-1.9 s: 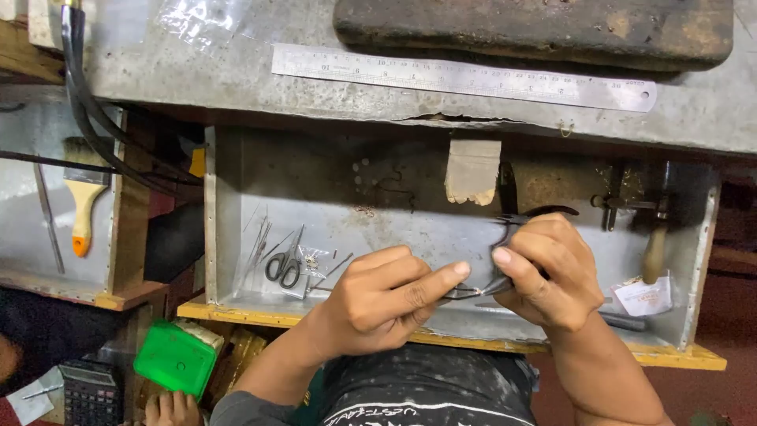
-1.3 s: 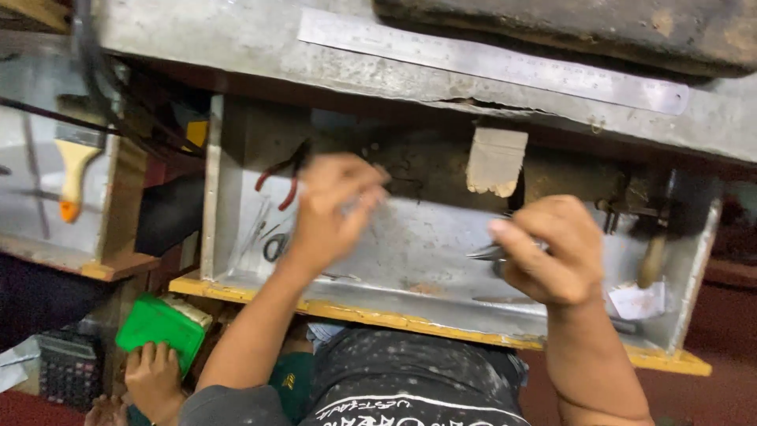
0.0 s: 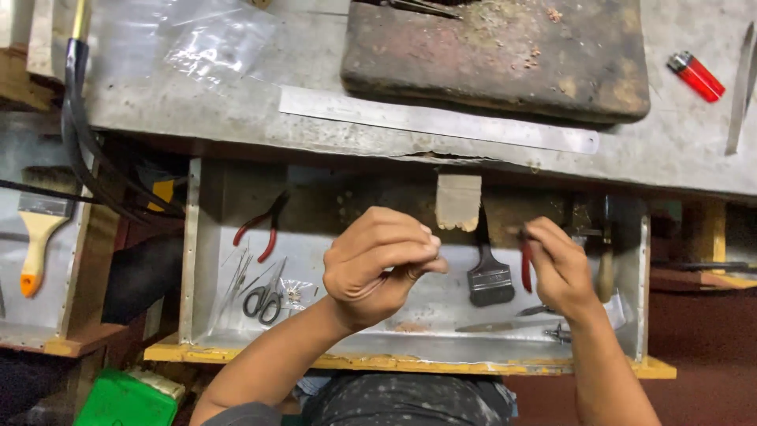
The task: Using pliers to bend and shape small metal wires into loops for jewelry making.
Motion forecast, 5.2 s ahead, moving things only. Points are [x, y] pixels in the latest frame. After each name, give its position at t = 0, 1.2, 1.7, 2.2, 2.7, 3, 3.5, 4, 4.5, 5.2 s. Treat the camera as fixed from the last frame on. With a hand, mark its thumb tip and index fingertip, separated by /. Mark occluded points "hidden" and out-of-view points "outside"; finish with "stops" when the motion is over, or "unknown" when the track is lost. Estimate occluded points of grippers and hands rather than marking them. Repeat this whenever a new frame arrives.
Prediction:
pliers with curved dark and red handles: [525, 258] [471, 258] [471, 272] [474, 282] [479, 288] [479, 276] [486, 244] [479, 239] [495, 232] [495, 232]
small wire loop: [440, 254] [455, 243] [459, 256] [461, 263] [461, 275] [463, 272] [465, 254] [491, 234] [514, 228] [519, 228]
left hand: [449, 258]/[438, 255] [452, 250]/[453, 250] [454, 256]/[458, 258] [458, 257]/[459, 267] [458, 268]/[461, 280] [461, 268]/[462, 278] [454, 253]/[456, 255] [416, 220]/[429, 222] [375, 237]/[406, 231] [354, 203]/[360, 200]
right hand: [531, 237]/[511, 239] [477, 242]/[453, 250] [457, 254]/[449, 271] [456, 269]/[454, 285] [457, 280]/[464, 300] [457, 280]/[453, 286] [474, 249]/[477, 235] [499, 227]/[499, 229] [519, 222]/[520, 218] [517, 224]/[522, 227]

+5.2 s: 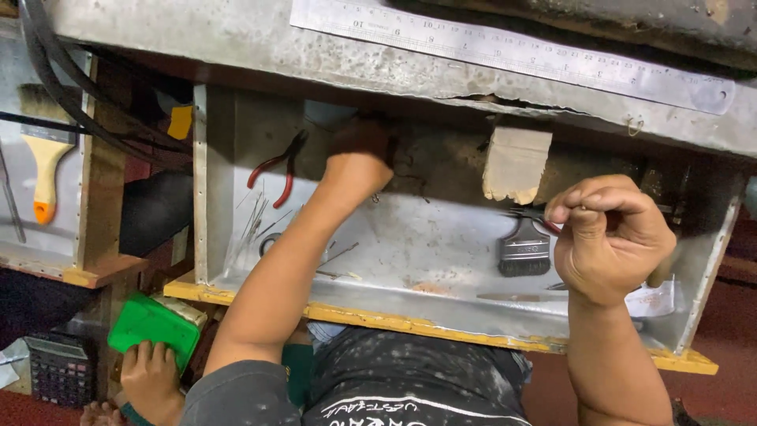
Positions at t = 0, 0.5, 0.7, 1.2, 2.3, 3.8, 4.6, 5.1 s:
thin metal chain: [408, 175] [449, 176] [466, 177] [491, 223] [514, 226] [471, 225] [472, 227] [510, 232]
small wire loop: [582, 208] [549, 212] [534, 223] [496, 235] [509, 235] [499, 245] [503, 245] [507, 243]
left hand: [378, 152]/[385, 149] [412, 170]/[410, 146] [467, 183]/[466, 178] [488, 226]/[486, 228] [508, 237]/[515, 236] [499, 244]/[496, 249] [502, 237]/[503, 243] [511, 245]/[514, 234]
right hand: [581, 205]/[586, 207] [558, 212]/[559, 207] [545, 220]/[543, 227] [508, 235]/[507, 242] [518, 232]/[520, 238] [500, 245]/[505, 243] [501, 250]/[500, 238] [516, 238]/[507, 247]

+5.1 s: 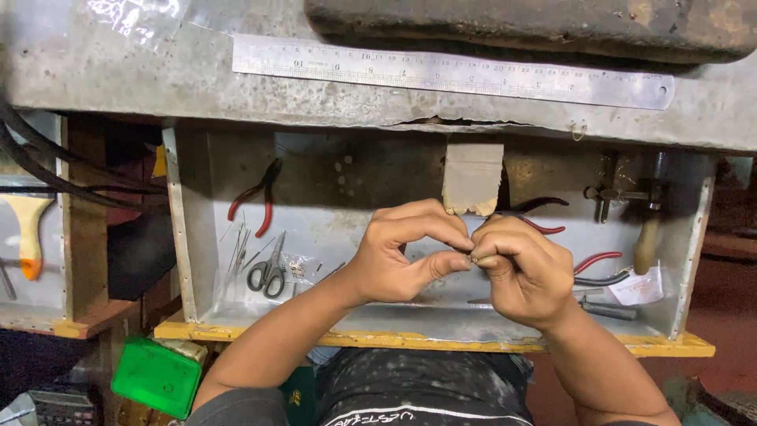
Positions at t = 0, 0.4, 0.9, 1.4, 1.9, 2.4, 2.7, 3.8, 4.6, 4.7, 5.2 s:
pointed pliers with red and black handles: [594, 271] [594, 271] [594, 271] [594, 271] [594, 271] [594, 271] [594, 271] [463, 271] stops
thin metal chain: [466, 248] [468, 246] [454, 245] [459, 247] [460, 244] [456, 250] [430, 239] [410, 256] [405, 224] [405, 222] [401, 217]
small wire loop: [471, 256] [472, 254] [462, 249] [469, 248] [467, 246] [461, 255] [434, 247] [417, 268] [446, 266] stops
left hand: [472, 260]/[474, 248] [478, 257]/[471, 244] [461, 248]/[459, 253] [463, 247]/[461, 248] [462, 248]/[466, 250] [453, 259]/[454, 260] [427, 254]/[427, 257] [419, 277]/[419, 272] [426, 274]/[431, 271] [425, 274]/[432, 268] [415, 283]/[435, 265]
right hand: [479, 250]/[475, 258] [479, 249]/[472, 255] [474, 254]/[465, 243] [481, 242]/[477, 245] [466, 243]/[471, 242] [561, 205]/[559, 198] [593, 256]/[572, 244] [434, 265]/[438, 258] [445, 249]/[432, 258] [445, 253]/[435, 260] [445, 243]/[434, 248]

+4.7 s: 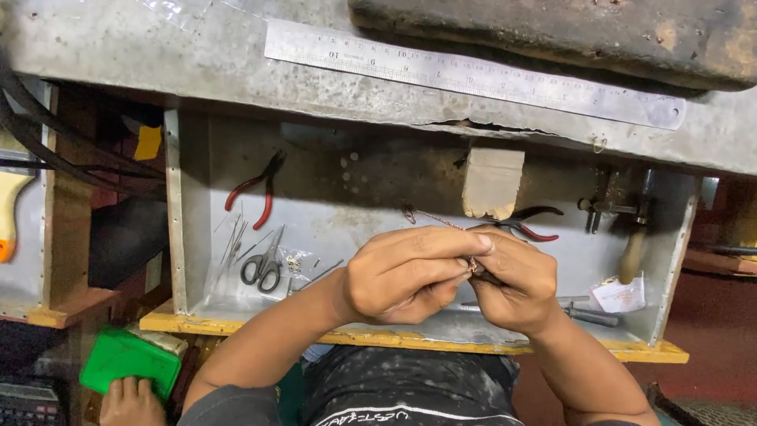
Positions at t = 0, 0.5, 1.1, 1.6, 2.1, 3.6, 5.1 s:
pointed pliers with red and black handles: [491, 277] [489, 274] [489, 276] [488, 277] [487, 279] [485, 277] [496, 261]
thin metal chain: [445, 222] [441, 217] [440, 220] [439, 221] [442, 224] [438, 219] [418, 212]
left hand: [465, 275]/[470, 269] [457, 284]/[471, 267] [455, 279]/[469, 273] [455, 285]/[469, 275] [457, 288]/[467, 279] [454, 283]/[467, 267] [458, 253]/[463, 269]
right hand: [463, 255]/[453, 262] [464, 245]/[454, 250] [468, 244]/[456, 260] [466, 249]/[452, 255] [461, 253]/[452, 262] [460, 250]/[454, 257] [496, 232]/[490, 231]

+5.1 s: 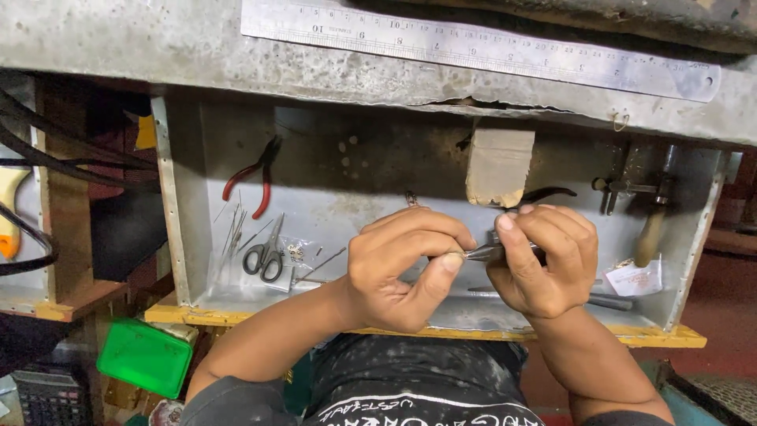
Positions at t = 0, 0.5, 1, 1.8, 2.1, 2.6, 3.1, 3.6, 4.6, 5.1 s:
pointed pliers with red and black handles: [502, 253] [505, 256] [506, 261] [496, 269] [497, 269] [535, 219] [586, 281] stops
thin metal chain: [414, 205] [415, 204] [421, 208] [421, 210] [419, 211] [455, 228] [460, 228] [453, 226] [454, 225] [449, 232]
small wire loop: [464, 254] [467, 255] [478, 268] [469, 270] [469, 271] hidden hidden hidden hidden hidden
left hand: [458, 249]/[464, 265] [480, 260]/[479, 248] [481, 266]/[483, 265] [469, 265]/[472, 274] [467, 269]/[474, 274] [446, 237]/[434, 237] [455, 233]/[447, 233] [451, 230]/[443, 230] [455, 226]/[440, 230] [464, 231]/[450, 235]
right hand: [502, 220]/[495, 220] [508, 223]/[497, 224] [505, 228]/[498, 228] [505, 244]/[485, 240] [508, 239]/[490, 239] [526, 227]/[524, 208] outside outside outside outside

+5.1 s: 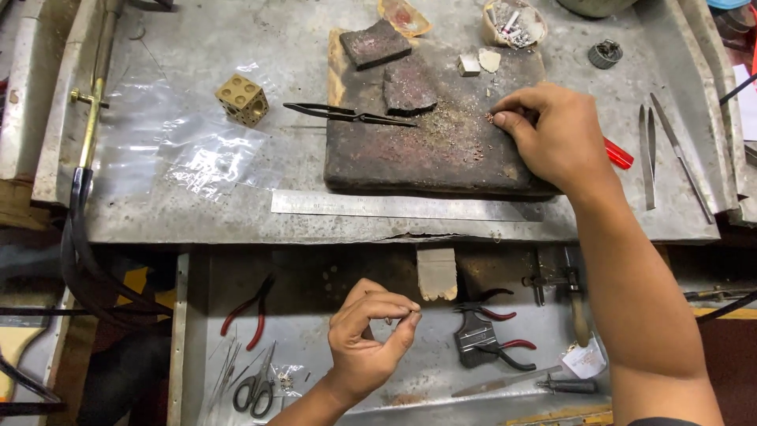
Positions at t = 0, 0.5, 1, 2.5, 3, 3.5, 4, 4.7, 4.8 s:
thin metal chain: [408, 314] [403, 317] [439, 337] [435, 327] [437, 326] [434, 326] [412, 325] stops
small wire loop: [490, 116] [470, 217] [445, 340] [442, 334] [444, 329] [442, 328] [439, 325] stops
left hand: [418, 312]/[408, 314] [420, 318]/[400, 306] [443, 338]/[429, 309] [438, 326]/[438, 330] [438, 326]/[441, 327] [438, 325]/[440, 330] [436, 323]/[434, 331] [433, 319]/[434, 327] [429, 316]/[432, 323]
right hand: [500, 116]/[497, 110] [559, 124]/[548, 147] [450, 336]/[452, 337] [454, 327]/[449, 334] [453, 321]/[448, 332] [453, 318]/[448, 335] [448, 315]/[444, 332] [443, 319]/[442, 327] [440, 320]/[442, 326]

